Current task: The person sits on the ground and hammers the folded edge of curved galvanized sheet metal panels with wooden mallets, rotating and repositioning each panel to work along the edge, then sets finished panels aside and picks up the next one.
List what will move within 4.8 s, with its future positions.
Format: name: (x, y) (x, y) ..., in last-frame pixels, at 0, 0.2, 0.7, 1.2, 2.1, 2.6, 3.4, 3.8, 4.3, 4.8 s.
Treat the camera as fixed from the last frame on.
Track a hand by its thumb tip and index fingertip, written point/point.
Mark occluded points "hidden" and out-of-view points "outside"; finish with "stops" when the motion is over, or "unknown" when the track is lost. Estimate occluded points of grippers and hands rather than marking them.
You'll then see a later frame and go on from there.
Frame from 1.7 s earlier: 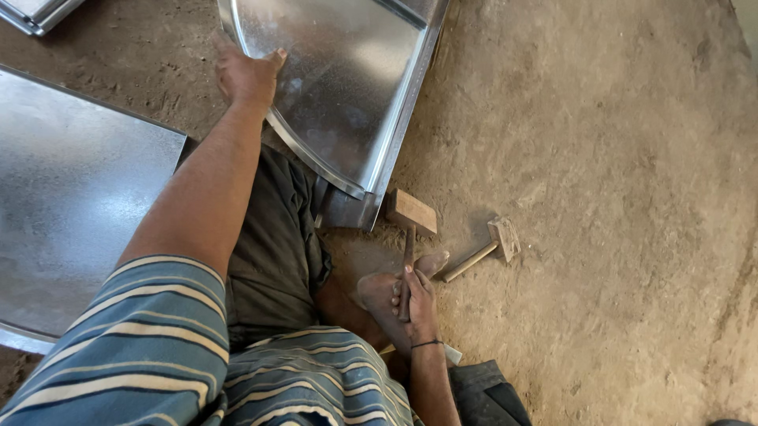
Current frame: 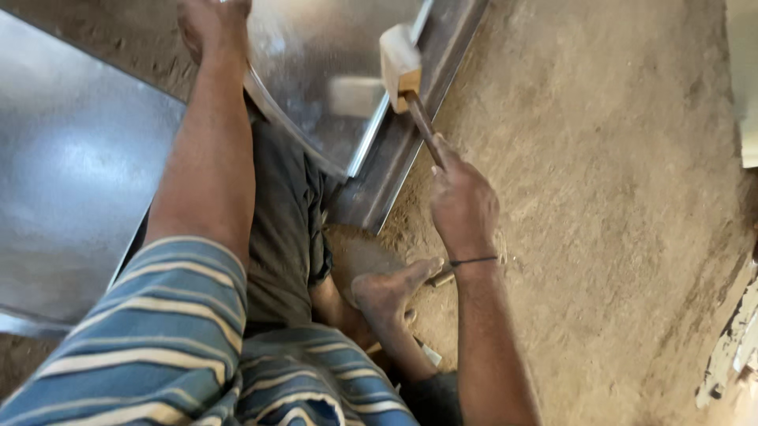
quarter-circle galvanized metal panel: (335, 53) (338, 60) (371, 72) (377, 73) (338, 53) (358, 66) (387, 85) (381, 80) (380, 93) (380, 104)
wooden mallet with block head and dark handle: (411, 97) (475, 131) (435, 239) (426, 237) (497, 135) (470, 194) (437, 265) (439, 263) (555, 286) (521, 277)
left hand: outside outside (327, 29)/(263, 14) (333, 31)/outside outside unknown
right hand: (442, 164)/(446, 135) (460, 218)/(466, 205) (412, 288)/(407, 293) (415, 283)/(408, 280) (461, 235)/(485, 215) (445, 269)/(439, 271) (415, 326)/(407, 321) (417, 324)/(410, 319) (497, 337)/(471, 326) (459, 309)/(434, 311)

